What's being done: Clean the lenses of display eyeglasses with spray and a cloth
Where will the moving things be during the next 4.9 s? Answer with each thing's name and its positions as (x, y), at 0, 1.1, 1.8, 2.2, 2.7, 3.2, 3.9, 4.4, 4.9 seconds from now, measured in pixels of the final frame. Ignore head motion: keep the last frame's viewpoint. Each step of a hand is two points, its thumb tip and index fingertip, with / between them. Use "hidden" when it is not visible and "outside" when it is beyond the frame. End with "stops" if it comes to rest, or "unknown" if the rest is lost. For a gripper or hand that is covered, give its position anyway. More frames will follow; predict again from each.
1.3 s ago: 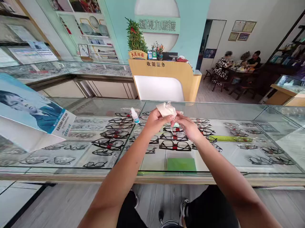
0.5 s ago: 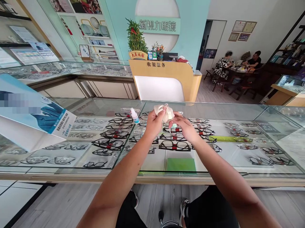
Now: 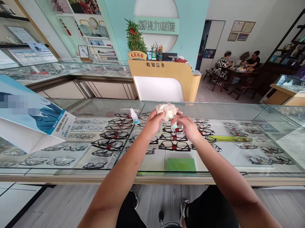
cream cleaning cloth: (167, 111) (161, 111) (164, 109) (161, 108) (164, 108) (163, 109) (160, 110) (163, 112) (161, 114)
clear-framed eyeglasses: (173, 117) (170, 115) (173, 110) (171, 109) (174, 110) (173, 110) (170, 109) stops
left hand: (167, 110)/(170, 107) (172, 110)/(170, 114) (163, 107)/(165, 109) (162, 106)/(163, 106) (165, 111)/(166, 106) unknown
right hand: (175, 116)/(173, 126) (170, 119)/(166, 131) (181, 111)/(175, 122) (181, 111)/(176, 122) (181, 111)/(176, 122) (178, 113)/(173, 124) (179, 112)/(174, 124) (180, 112)/(176, 124) (176, 116)/(171, 127)

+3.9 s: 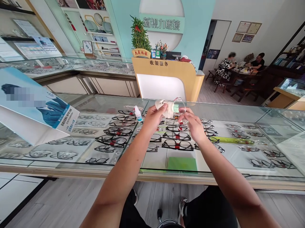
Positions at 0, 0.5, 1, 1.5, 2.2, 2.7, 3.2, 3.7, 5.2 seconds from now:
cream cleaning cloth: (165, 108) (168, 111) (165, 112) (166, 112) (165, 112) (166, 113) (163, 113) (163, 112) (166, 118)
clear-framed eyeglasses: (175, 108) (176, 108) (175, 110) (175, 110) (175, 109) (176, 111) (174, 109) (174, 109) (185, 106)
left hand: (168, 104)/(168, 106) (173, 108)/(172, 110) (170, 112)/(168, 114) (170, 112)/(166, 116) (170, 111)/(168, 112) (169, 114)/(169, 114) (168, 114)/(165, 115) (166, 103)/(164, 112) (168, 110)/(163, 108)
right hand: (184, 111)/(178, 123) (185, 111)/(180, 122) (181, 115)/(175, 126) (181, 114)/(175, 125) (183, 112)/(178, 124) (181, 112)/(178, 125) (179, 116)/(175, 128) (182, 114)/(175, 127) (191, 109)/(185, 121)

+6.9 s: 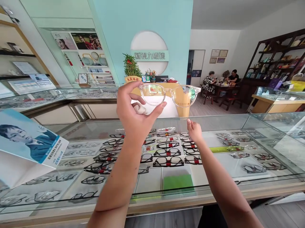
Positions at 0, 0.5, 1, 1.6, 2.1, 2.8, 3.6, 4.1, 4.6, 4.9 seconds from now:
cream cleaning cloth: (140, 109) (131, 111) (136, 110) (139, 109) (145, 109) stops
clear-framed eyeglasses: (170, 94) (164, 97) (165, 98) (167, 97) (172, 94) stops
left hand: (165, 104)/(143, 84) (159, 105)/(133, 85) (164, 109)/(138, 88) (167, 110)/(139, 88) (165, 104)/(149, 87) (165, 104)/(148, 86) (166, 104)/(148, 87) (162, 102)/(146, 87) stops
right hand: (188, 118)/(191, 128) (174, 112)/(189, 89) (173, 111)/(183, 87) (176, 109)/(185, 85) (180, 105)/(189, 84) stops

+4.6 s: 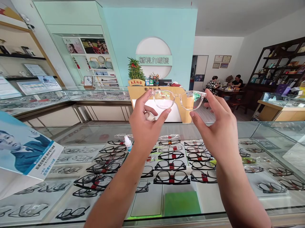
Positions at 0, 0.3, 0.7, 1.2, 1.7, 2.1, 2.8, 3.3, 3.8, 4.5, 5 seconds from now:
left hand: (168, 109)/(152, 91) (169, 110)/(151, 92) (171, 112)/(153, 93) (172, 110)/(153, 93) (170, 111)/(152, 93) (169, 111)/(152, 93) (172, 111)/(154, 93) (170, 111)/(153, 92) (174, 113)/(153, 93) (171, 110)/(150, 90) (174, 112)/(151, 90)
right hand: (193, 113)/(201, 88) (192, 114)/(201, 90) (194, 113)/(199, 93) (194, 113)/(200, 92) (194, 113)/(201, 91) (193, 114)/(202, 91) (193, 114)/(204, 90) (192, 114)/(204, 90) (189, 113)/(201, 91) (209, 104)/(205, 93) (215, 104)/(207, 93)

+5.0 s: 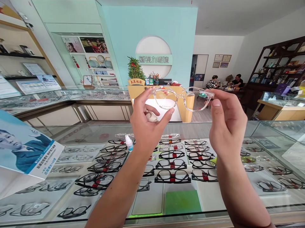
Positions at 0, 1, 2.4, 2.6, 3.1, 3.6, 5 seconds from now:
cream cleaning cloth: (151, 116) (153, 117) (152, 119) (152, 118) (157, 118) (158, 119) hidden
clear-framed eyeglasses: (181, 99) (183, 102) (183, 103) (182, 103) (184, 108) (184, 115) (175, 105)
left hand: (175, 111)/(153, 89) (175, 113)/(157, 91) (176, 114)/(151, 91) (175, 112)/(151, 91) (176, 115)/(164, 93) (180, 123)/(168, 98) (180, 112)/(176, 114)
right hand: (216, 103)/(208, 92) (219, 98)/(210, 97) (218, 94)/(207, 97) (213, 95)/(203, 97) (194, 108)/(190, 107) (188, 114)/(187, 119) (180, 119)/(171, 115)

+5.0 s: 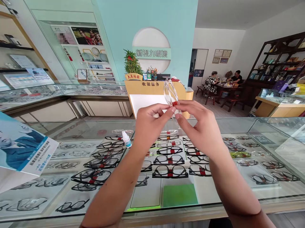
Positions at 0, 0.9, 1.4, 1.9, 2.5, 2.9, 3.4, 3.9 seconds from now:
clear-framed eyeglasses: (173, 100) hidden hidden (193, 135) stops
black-framed eyeglasses with red tag: (169, 151) hidden hidden hidden hidden (177, 165) (168, 134) (173, 136)
right hand: (178, 115)/(168, 111) (219, 118)/(229, 125) (215, 122)/(222, 127) (221, 135)/(228, 147) (205, 209)/(217, 184) (189, 131)/(191, 125) (176, 137)/(179, 135) (173, 142)/(174, 141)

